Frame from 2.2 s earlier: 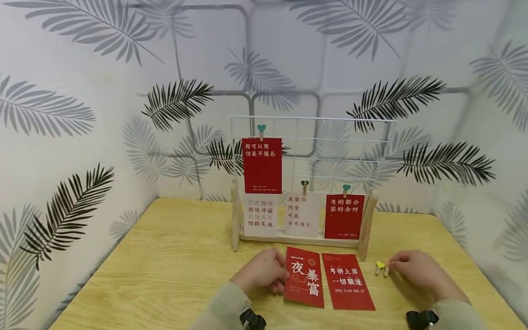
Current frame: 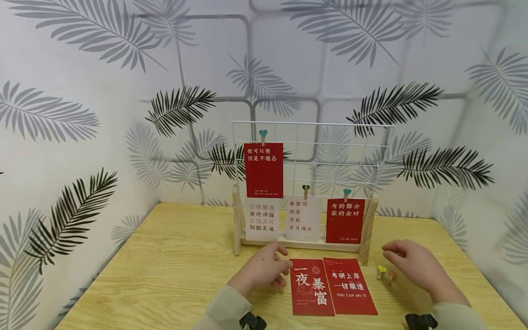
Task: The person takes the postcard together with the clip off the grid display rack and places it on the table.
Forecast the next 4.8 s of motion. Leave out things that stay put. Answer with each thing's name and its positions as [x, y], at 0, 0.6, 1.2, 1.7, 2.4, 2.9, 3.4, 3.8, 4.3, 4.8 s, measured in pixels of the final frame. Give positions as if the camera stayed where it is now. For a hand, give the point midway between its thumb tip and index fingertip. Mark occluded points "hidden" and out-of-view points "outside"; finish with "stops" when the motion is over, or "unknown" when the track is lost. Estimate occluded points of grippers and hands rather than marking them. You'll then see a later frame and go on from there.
left hand: [289, 251] [280, 238] [267, 219] [261, 210] [254, 201] [249, 193] [249, 185] [250, 182] [254, 177] [253, 172]
right hand: [372, 244] [355, 233] [341, 214] [333, 204] [325, 194] [316, 186] [305, 174] [296, 157] [277, 141] [272, 137]

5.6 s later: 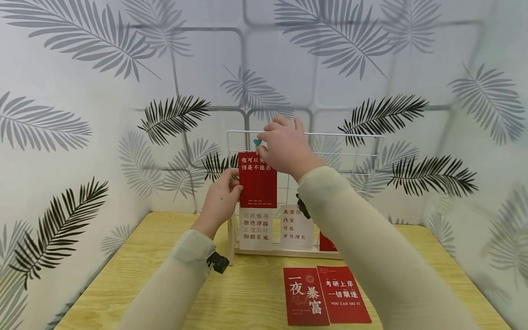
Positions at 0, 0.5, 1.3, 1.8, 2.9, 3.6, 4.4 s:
red postcard reading 你可以哭 但是不能怂: [258, 180] [256, 180] [253, 182] [254, 181] [252, 190] [253, 196] [253, 212]
teal heart wooden clip: [257, 145] [256, 146] [256, 148] [257, 146] [271, 151] [283, 159] [298, 180]
left hand: [246, 177] [244, 177] [243, 179] [243, 179] [240, 187] [241, 194] [241, 209]
right hand: [260, 145] [260, 145] [260, 147] [262, 143] [276, 147] [286, 156] [301, 174]

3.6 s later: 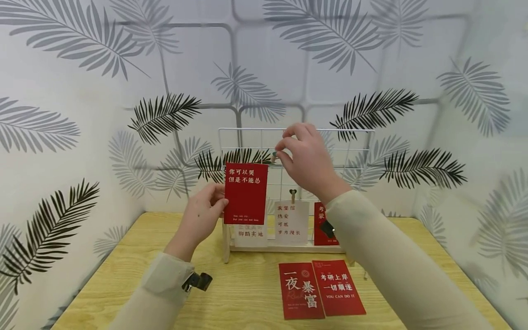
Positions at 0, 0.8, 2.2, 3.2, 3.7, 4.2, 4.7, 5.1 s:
red postcard reading 你可以哭 但是不能怂: [246, 193] [247, 209] [253, 238] [259, 256] [259, 267] [259, 276] [260, 281] [261, 283]
teal heart wooden clip: [275, 156] [291, 176] [333, 220] [377, 251] [387, 263] [388, 273] stops
left hand: [234, 192] [234, 207] [241, 234] [247, 251] [248, 259] [247, 270] stops
right hand: [278, 152] [293, 171] [333, 213] [369, 241] [378, 252] [379, 261] stops

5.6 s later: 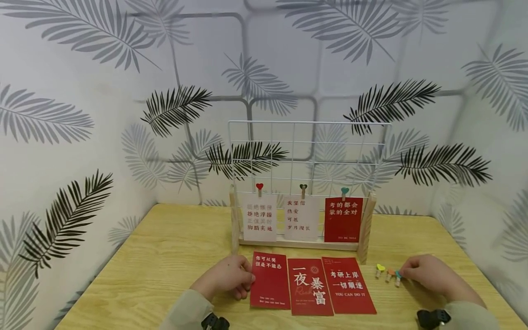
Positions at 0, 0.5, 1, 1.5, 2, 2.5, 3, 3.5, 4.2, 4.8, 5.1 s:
left hand: [256, 269] [257, 265] [259, 260] [260, 248] [270, 242] [280, 235] [293, 229] [309, 222] [322, 220] stops
right hand: [389, 263] [388, 260] [387, 253] [381, 243] [376, 226] [366, 210] [356, 197] [346, 192] [339, 190] stops

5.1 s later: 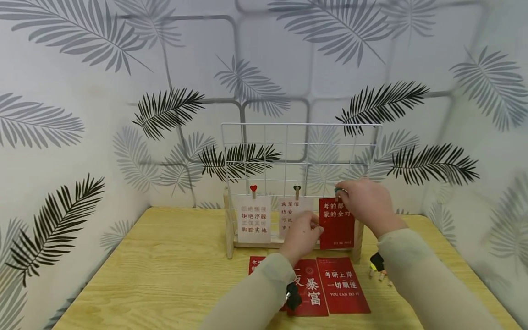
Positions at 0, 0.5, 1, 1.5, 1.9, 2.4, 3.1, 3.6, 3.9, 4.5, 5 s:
red postcard reading 考的都会 蒙的全对: [337, 224] [336, 225] [335, 225] [335, 225] [335, 225] [333, 225] [327, 229] [321, 232] [314, 233] [298, 237] [285, 239]
teal heart wooden clip: [337, 193] [338, 194] [337, 194] [337, 195] [337, 195] [338, 195] [338, 195] [337, 199] [337, 200] [338, 203] [343, 207]
left hand: [319, 220] [317, 220] [317, 220] [316, 219] [315, 219] [313, 220] [308, 223] [302, 225] [295, 226] [282, 229] [269, 232]
right hand: [332, 189] [333, 188] [333, 188] [333, 190] [335, 192] [335, 191] [336, 192] [336, 195] [335, 198] [336, 201] [341, 205]

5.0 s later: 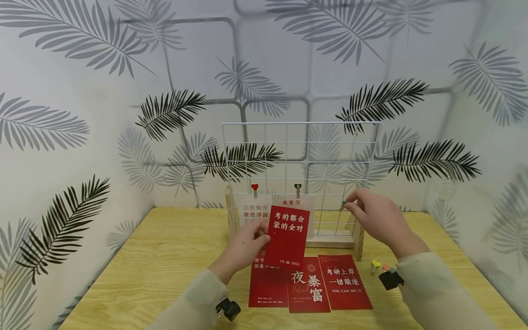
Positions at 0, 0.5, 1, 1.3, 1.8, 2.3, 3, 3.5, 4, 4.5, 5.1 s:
red postcard reading 考的都会 蒙的全对: [286, 237] [271, 235] [253, 239] [247, 248] [233, 260] [228, 269] [227, 278] [231, 283] stops
teal heart wooden clip: [343, 204] [347, 210] [351, 216] [356, 221] [377, 235] [397, 243] [403, 269] [404, 273] [404, 275] stops
left hand: [271, 230] [257, 230] [241, 233] [236, 238] [223, 249] [219, 257] [218, 266] stops
right hand: [341, 203] [345, 207] [349, 212] [353, 217] [369, 228] [387, 236] [395, 259] [396, 263] [394, 263] [393, 264] [393, 257]

